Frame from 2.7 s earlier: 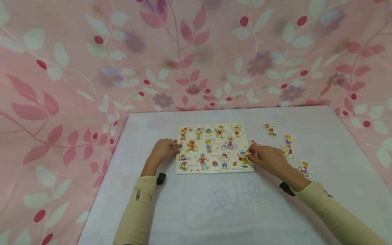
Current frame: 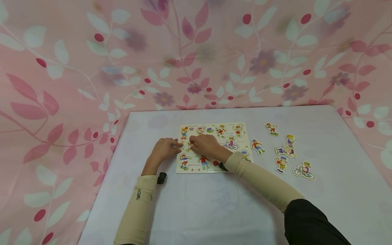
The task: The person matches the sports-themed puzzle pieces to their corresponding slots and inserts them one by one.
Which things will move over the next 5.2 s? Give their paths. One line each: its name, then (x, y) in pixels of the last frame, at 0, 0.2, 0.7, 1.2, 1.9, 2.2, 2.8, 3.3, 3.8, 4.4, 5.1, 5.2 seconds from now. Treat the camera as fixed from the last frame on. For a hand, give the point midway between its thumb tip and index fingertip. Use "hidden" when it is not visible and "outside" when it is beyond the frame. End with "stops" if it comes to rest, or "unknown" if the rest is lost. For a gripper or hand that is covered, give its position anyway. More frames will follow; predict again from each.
right hand: (190, 146) (190, 146) (197, 147) (210, 152) (234, 150) (243, 148) (265, 144) (279, 140) (287, 141) (291, 143) (286, 141) (286, 140)

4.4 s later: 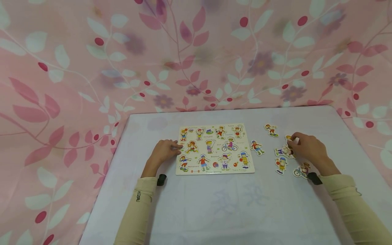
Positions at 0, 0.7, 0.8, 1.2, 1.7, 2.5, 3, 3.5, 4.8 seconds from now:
baseball player puzzle piece: (290, 144) (286, 141) (285, 139) (281, 137) (261, 138) (229, 142) (217, 142) (209, 146) (210, 145)
right hand: (290, 143) (285, 141) (285, 140) (279, 139) (260, 139) (227, 142) (214, 144) (209, 147) (225, 148)

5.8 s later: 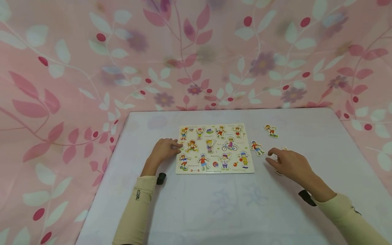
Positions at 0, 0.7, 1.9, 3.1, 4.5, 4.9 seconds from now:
cyclist puzzle piece: (303, 172) (303, 172) (302, 170) (270, 153) (234, 145) (230, 144)
right hand: (268, 160) (295, 168) (306, 174) (272, 156) (232, 144) (229, 146)

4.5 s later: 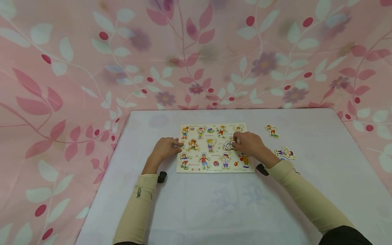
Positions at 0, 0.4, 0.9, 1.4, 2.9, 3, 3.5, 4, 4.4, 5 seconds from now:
right hand: (233, 144) (230, 146) (230, 145) (232, 144) (268, 137) (270, 136) (271, 130) stops

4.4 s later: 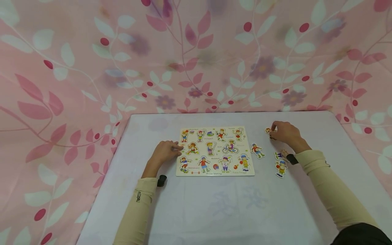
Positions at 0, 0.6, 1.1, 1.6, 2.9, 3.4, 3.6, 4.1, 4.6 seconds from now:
skateboarder puzzle piece: (271, 133) (271, 134) (261, 137) (242, 145) (199, 161) (186, 164) stops
right hand: (272, 133) (272, 133) (262, 137) (244, 144) (197, 158) (185, 162) (184, 163) (185, 163) (194, 160)

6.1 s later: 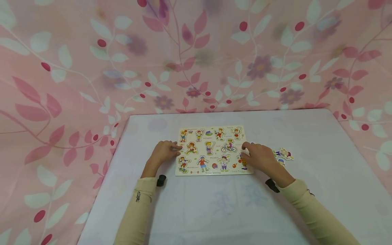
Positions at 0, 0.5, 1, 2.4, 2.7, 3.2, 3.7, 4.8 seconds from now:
red-shirted skater puzzle piece: hidden (255, 148) (255, 148) (221, 158) (211, 158) (204, 163) stops
right hand: (242, 153) (255, 149) (256, 149) (220, 157) (210, 160) (204, 163) (202, 164) (213, 161)

